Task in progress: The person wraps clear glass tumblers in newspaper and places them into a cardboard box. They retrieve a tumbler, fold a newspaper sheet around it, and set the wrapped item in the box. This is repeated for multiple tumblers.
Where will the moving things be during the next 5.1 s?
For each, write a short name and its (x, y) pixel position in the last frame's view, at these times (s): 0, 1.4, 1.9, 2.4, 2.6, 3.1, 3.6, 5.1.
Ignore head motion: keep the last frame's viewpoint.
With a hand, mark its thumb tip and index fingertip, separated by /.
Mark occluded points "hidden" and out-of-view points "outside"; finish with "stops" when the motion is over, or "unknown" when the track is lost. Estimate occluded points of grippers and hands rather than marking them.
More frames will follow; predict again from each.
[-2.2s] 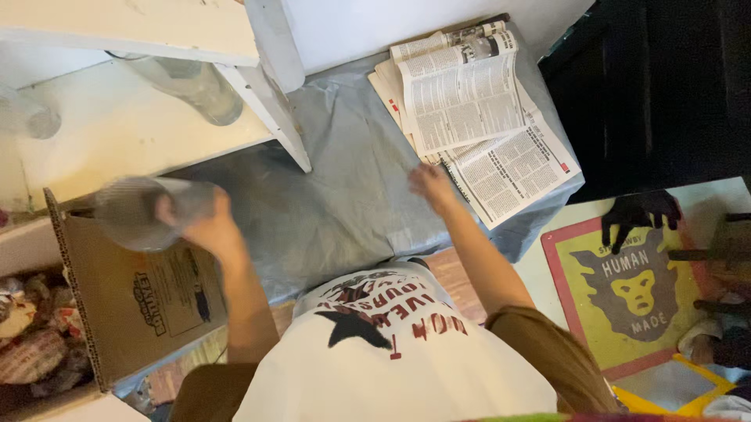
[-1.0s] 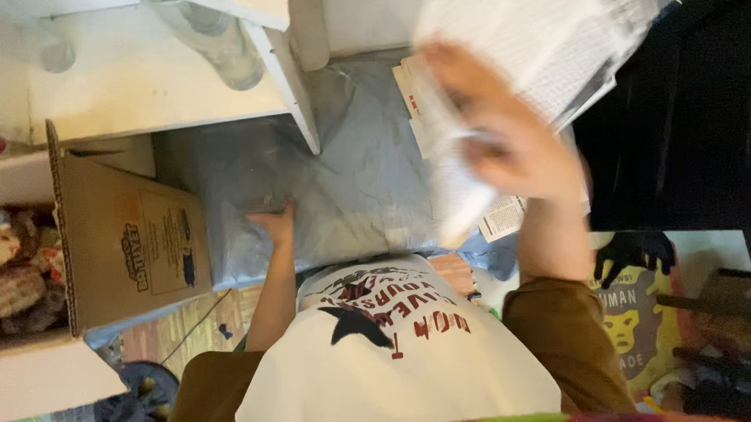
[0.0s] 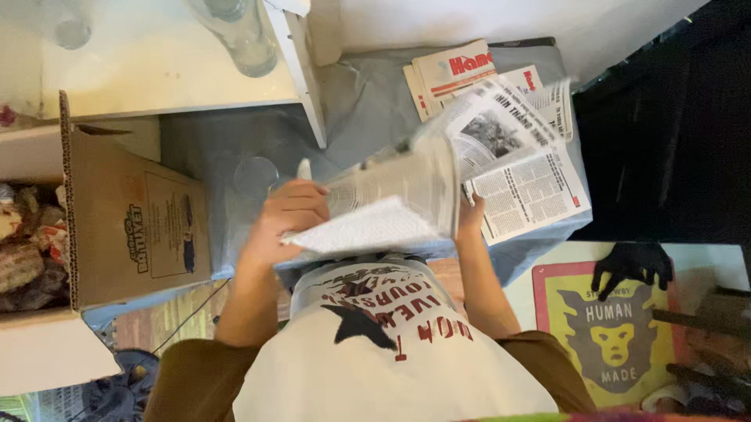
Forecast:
clear glass tumbler: (256, 182) (256, 182) (241, 184) (326, 199) (364, 185) (364, 189) (368, 192) (366, 197)
newspaper sheet: (411, 188) (475, 173) (436, 171) (436, 171) (436, 171) (446, 170) (455, 172) (456, 157)
left hand: (320, 240)/(319, 229) (329, 220)/(339, 196) (280, 186)/(232, 169) (350, 220)/(335, 192) (340, 196)/(320, 179) (333, 197)/(345, 198) (355, 179)/(342, 155) (381, 214)/(381, 183)
right hand: (472, 189)/(463, 184) (381, 223)/(387, 189) (360, 220)/(365, 187) (336, 239)/(346, 192) (356, 217)/(373, 191) (357, 208)/(378, 184) (368, 215)/(384, 193) (382, 245)/(395, 200)

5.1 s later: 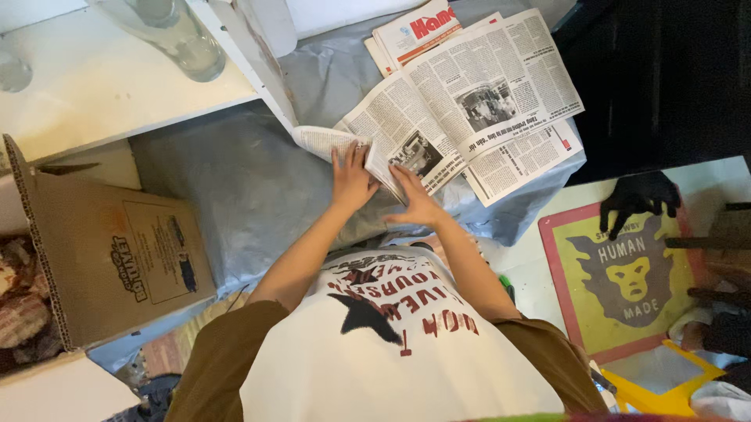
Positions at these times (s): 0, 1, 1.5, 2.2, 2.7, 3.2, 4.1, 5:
clear glass tumbler: (358, 164) (389, 161) (379, 162) (388, 178) (389, 184) (385, 185) (377, 186) (367, 183)
newspaper sheet: (444, 108) (456, 109) (454, 104) (441, 110) (424, 117) (415, 116) (402, 113) (407, 127)
left hand: (379, 185)/(372, 152) (383, 151)/(362, 126) (368, 147)/(348, 141) (367, 154)/(366, 163) (372, 159)/(355, 170) (369, 160)/(356, 167) (364, 163)/(351, 165) (356, 151)/(350, 166)
right hand: (387, 214)/(390, 165) (391, 201)/(397, 162) (390, 189)/(396, 157) (444, 201)/(456, 193) (405, 201)/(427, 180) (394, 196)/(415, 172) (388, 205)/(403, 173) (374, 214)/(386, 177)

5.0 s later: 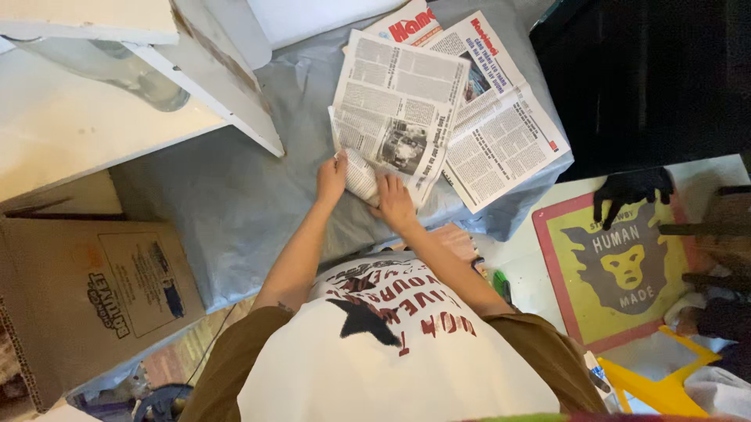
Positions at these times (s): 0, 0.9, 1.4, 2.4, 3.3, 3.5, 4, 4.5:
clear glass tumbler: (361, 178) (341, 182) (331, 173) (335, 146) (322, 124) (320, 126) (318, 132) (313, 133)
newspaper sheet: (397, 117) (398, 141) (396, 158) (400, 145) (390, 136) (386, 134) (384, 139) (380, 139)
black-handled scissors: hidden (451, 84) (443, 82) (422, 235) (383, 235) (378, 223) (378, 220) (379, 214)
left hand: (347, 147)/(342, 162) (349, 161)/(337, 154) (341, 150)/(332, 142) (351, 165)/(314, 132) (334, 133)/(314, 116) (331, 134)/(310, 116) (326, 143)/(309, 125) (323, 145)/(305, 127)
right hand: (372, 209)/(381, 170) (433, 117)/(434, 108) (442, 98)/(460, 83) (426, 240)/(427, 262) (386, 236)/(378, 253) (383, 220)/(365, 241) (382, 222)/(375, 240) (377, 211)/(374, 229)

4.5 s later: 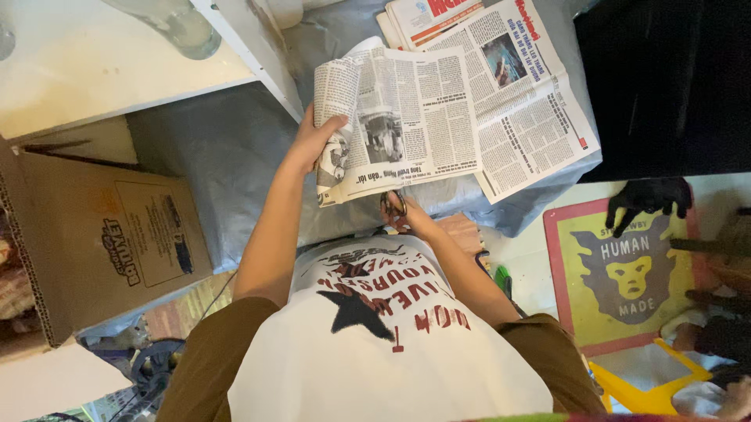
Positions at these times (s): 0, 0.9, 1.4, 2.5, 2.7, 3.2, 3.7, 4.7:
clear glass tumbler: (336, 105) (333, 114) (328, 110) (319, 115) (326, 118) (328, 127) (312, 144) (357, 137)
newspaper sheet: (401, 120) (398, 125) (394, 114) (390, 106) (400, 104) (401, 100) (391, 106) (391, 106)
black-handled scissors: (392, 197) (392, 169) (388, 160) (376, 135) (372, 121) (369, 103) (408, 74) (407, 72)
left hand: (344, 120)/(328, 98) (341, 126)/(325, 106) (335, 123)/(319, 105) (326, 127)/(314, 111) (331, 131)/(320, 116) (334, 140)/(321, 121) (317, 154)/(308, 142) (367, 142)/(331, 132)
right hand: (391, 194)/(385, 211) (387, 167)/(385, 191) (389, 166)/(386, 188) (375, 137)/(370, 156) (372, 127)/(373, 147) (361, 99)/(369, 121) (412, 87)/(414, 71) (353, 176)/(371, 149)

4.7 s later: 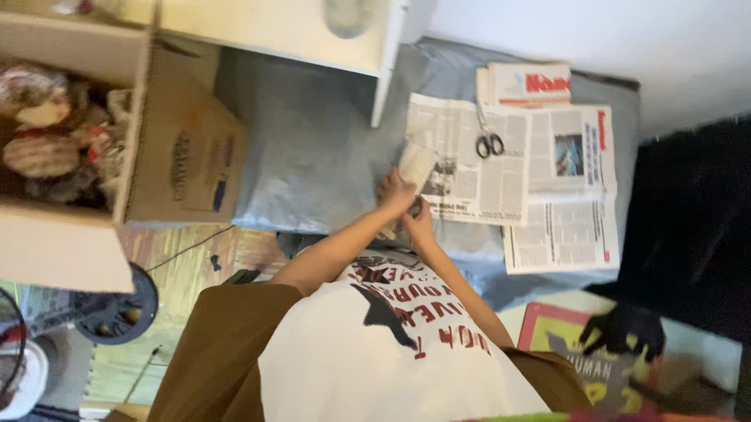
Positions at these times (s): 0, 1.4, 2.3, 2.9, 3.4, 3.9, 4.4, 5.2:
clear glass tumbler: (414, 170) outside (168, 95) (131, 99) (102, 120) stops
newspaper sheet: (467, 162) (467, 162) (467, 162) (467, 162) (467, 162) (467, 162) (467, 162) (462, 176)
clear glass tumbler: outside outside outside outside outside outside (359, 109) (494, 175)
left hand: (421, 178)/(394, 155) outside (154, 94)/(138, 83) (137, 107)/(134, 85) (133, 99)/(157, 88) (132, 196)/(137, 152) (264, 299)/(293, 238) (440, 179)/(430, 174)
right hand: (397, 203)/(421, 186) outside (218, 101)/(225, 94) (117, 123)/(147, 101) (227, 4)/outside outside (330, 145)/(374, 93) (496, 166)/(486, 161)

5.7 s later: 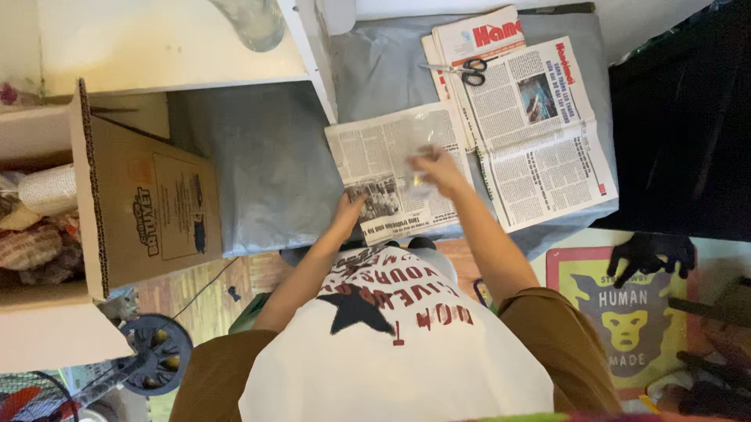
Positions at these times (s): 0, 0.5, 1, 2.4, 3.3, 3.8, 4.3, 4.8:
newspaper sheet: (397, 170) (403, 160) (400, 161) (400, 157) (414, 158) (418, 154) (423, 161) (417, 163)
clear glass tumbler: (420, 158) (383, 176) (383, 188) (385, 192) (385, 178) (392, 171) (406, 180) (408, 183)
left hand: (369, 187)/(367, 184) (371, 184)/(379, 188) (360, 183)/(375, 189) (369, 201)/(357, 183) (381, 166)/(361, 146) (385, 162)/(373, 151) (389, 156)/(383, 158) (394, 150)/(384, 149)
right hand: (410, 159)/(416, 146) (383, 193)/(397, 163) (389, 203)/(398, 177) (404, 198)/(409, 185) (395, 204)/(407, 170) (397, 195)/(410, 159) (492, 196)/(507, 190) (438, 188)/(445, 175)

